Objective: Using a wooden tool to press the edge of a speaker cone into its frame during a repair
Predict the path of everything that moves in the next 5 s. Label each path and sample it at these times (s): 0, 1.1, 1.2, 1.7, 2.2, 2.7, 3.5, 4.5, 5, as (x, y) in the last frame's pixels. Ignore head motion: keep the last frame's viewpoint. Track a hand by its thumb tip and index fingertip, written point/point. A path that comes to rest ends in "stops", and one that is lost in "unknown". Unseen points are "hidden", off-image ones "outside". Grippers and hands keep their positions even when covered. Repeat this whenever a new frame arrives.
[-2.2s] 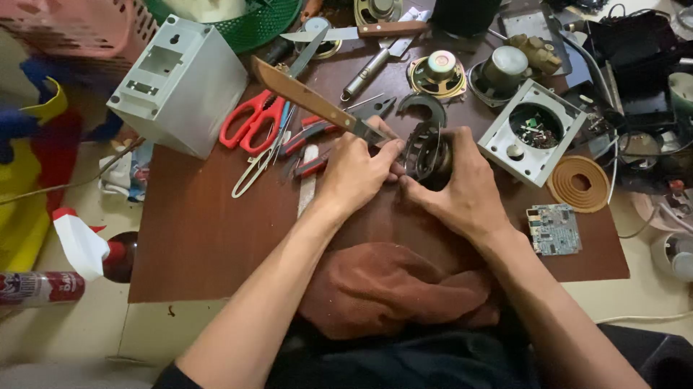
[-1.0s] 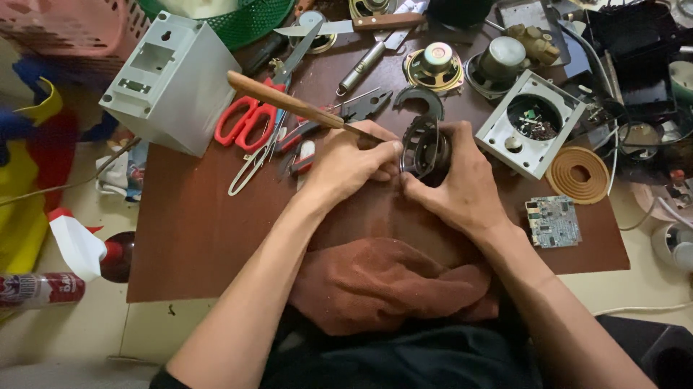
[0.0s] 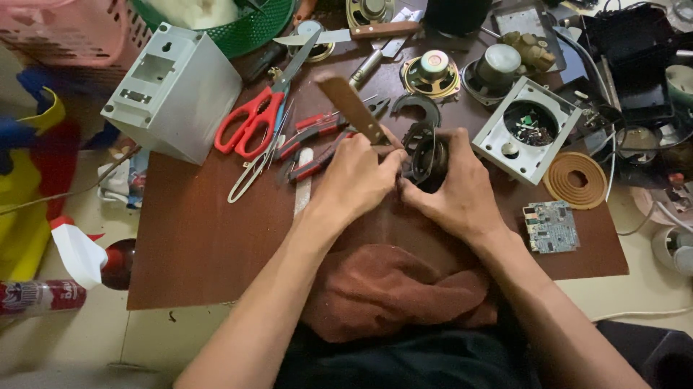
wooden-handled knife: (361, 117) (383, 64) (381, 62) (387, 59) (383, 61) (381, 61) (403, 66) (395, 62) (393, 64)
left hand: (403, 151)/(403, 153) (399, 131)/(393, 139) (399, 129)/(395, 135) (396, 129)/(394, 130) (402, 131)/(401, 136) (403, 129)/(398, 137) (404, 138)/(399, 137) (405, 134)/(394, 132) (407, 134)/(400, 136)

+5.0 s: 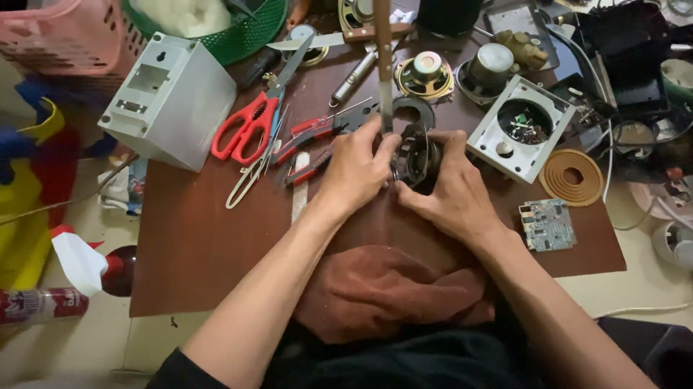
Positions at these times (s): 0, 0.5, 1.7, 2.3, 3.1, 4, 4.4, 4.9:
wooden-handled knife: (384, 67) (385, 71) (378, 71) (378, 70) (389, 74) (381, 82) (375, 81) (389, 76)

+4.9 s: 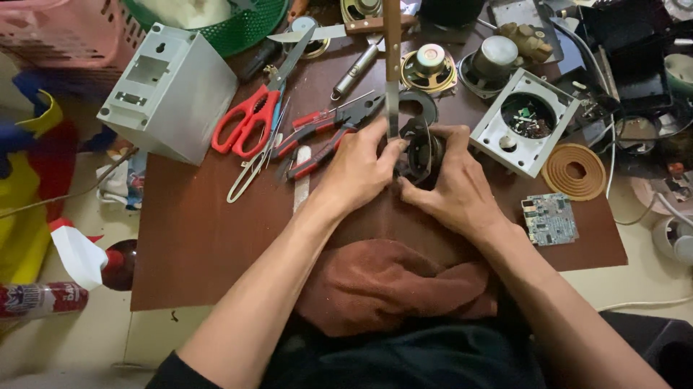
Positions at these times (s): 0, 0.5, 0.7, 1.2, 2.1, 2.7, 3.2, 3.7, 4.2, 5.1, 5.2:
wooden-handled knife: (392, 68) (389, 67) (375, 67) (360, 70) (368, 72) (323, 162) (317, 150) (307, 138) (309, 156) (319, 152) (317, 150)
left hand: (404, 139)/(404, 138) (404, 136)/(401, 133) (396, 143)/(395, 145) (395, 134)/(393, 141) (395, 135)/(392, 134) (384, 158)/(389, 153) (388, 144)/(395, 139) (378, 148)/(385, 146) (376, 165)/(383, 161) (378, 153)/(377, 150) (380, 152)/(377, 150)
right hand: (396, 179)/(433, 132) (396, 181)/(433, 133) (395, 179)/(433, 130) (395, 179)/(433, 130) (393, 174)/(432, 133) (408, 169)/(422, 128) (398, 172)/(419, 140) (401, 172)/(415, 146) (400, 179)/(422, 140) (412, 163)/(419, 147) (413, 162)/(420, 146)

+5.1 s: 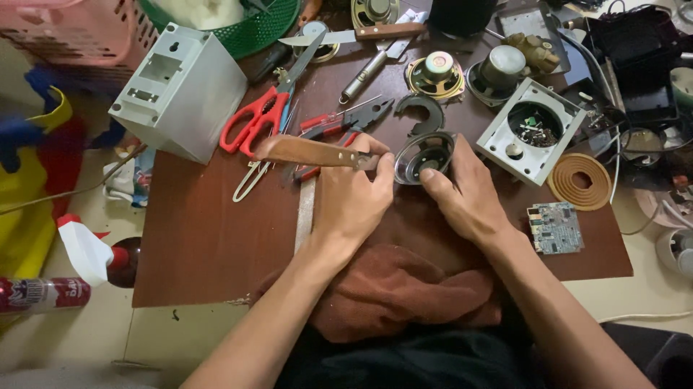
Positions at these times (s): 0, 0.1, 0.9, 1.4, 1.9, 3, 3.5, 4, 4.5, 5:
wooden-handled knife: (328, 155) (327, 153) (351, 111) (343, 128) (339, 117) (332, 177) (324, 170) (327, 175) (339, 193) (339, 193)
black metal speaker frame: (424, 159) (424, 157) (426, 161) (423, 162) (418, 163) (415, 155) (416, 154) (415, 149) stops
left hand: (387, 157)/(385, 154) (389, 156)/(385, 154) (393, 150)/(394, 149) (393, 159)/(391, 157) (391, 156)/(391, 155) (394, 174)/(399, 173) (391, 164)/(395, 163) (389, 161)/(394, 162) (394, 171)/(395, 172) (393, 171)/(393, 170)
right hand: (421, 168)/(427, 152) (422, 166)/(428, 151) (421, 172)/(425, 151) (417, 171)/(446, 129) (415, 175)/(416, 143) (426, 151)/(418, 131) (412, 177)/(429, 123) (400, 187)/(432, 130) (406, 182)/(427, 131) (403, 183)/(425, 135)

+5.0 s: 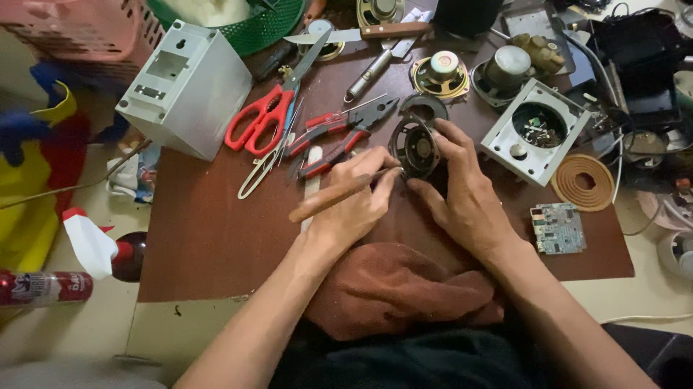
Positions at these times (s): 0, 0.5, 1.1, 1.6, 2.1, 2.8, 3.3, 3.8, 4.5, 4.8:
wooden-handled knife: (344, 191) (345, 204) (341, 197) (336, 192) (333, 188) (340, 192) (335, 191) (328, 106) (343, 76) (344, 78)
left hand: (398, 170)/(398, 169) (403, 173)/(403, 173) (404, 175)/(405, 176) (402, 174)/(403, 175) (407, 180)/(407, 178) (400, 177)/(402, 180) (401, 182)/(402, 180) (398, 146)/(392, 154) (390, 136)/(382, 149) (389, 136)/(383, 149)
right hand: (408, 182)/(431, 134) (411, 181)/(434, 134) (410, 180)/(433, 134) (410, 182)/(433, 134) (409, 184)/(437, 142) (409, 186)/(440, 145) (409, 183)/(437, 143) (407, 183)/(434, 118) (401, 179)/(425, 114) (405, 181)/(423, 114)

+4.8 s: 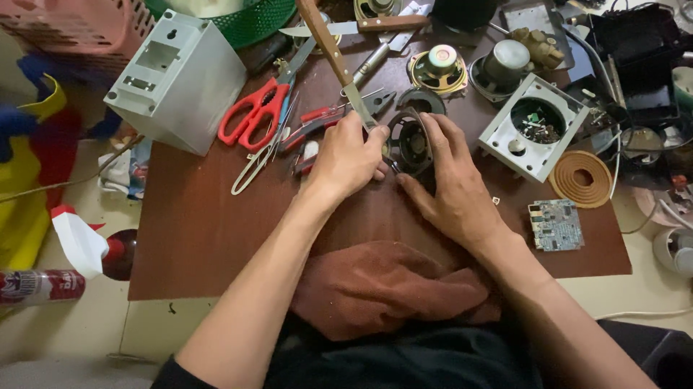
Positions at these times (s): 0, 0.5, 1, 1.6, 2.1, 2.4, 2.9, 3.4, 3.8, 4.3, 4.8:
wooden-handled knife: (340, 70) (349, 70) (349, 73) (349, 75) (353, 74) (350, 73) (351, 73) (353, 73) (366, 73) (367, 69) (348, 81)
left hand: (386, 131)/(380, 144) (387, 136)/(382, 144) (389, 139)/(386, 146) (393, 142)/(388, 151) (395, 141)/(392, 151) (389, 140)/(387, 147) (389, 140)/(387, 146) (387, 140)/(390, 146) (394, 146)/(397, 150) (391, 145)/(394, 147) (386, 141)/(386, 146)

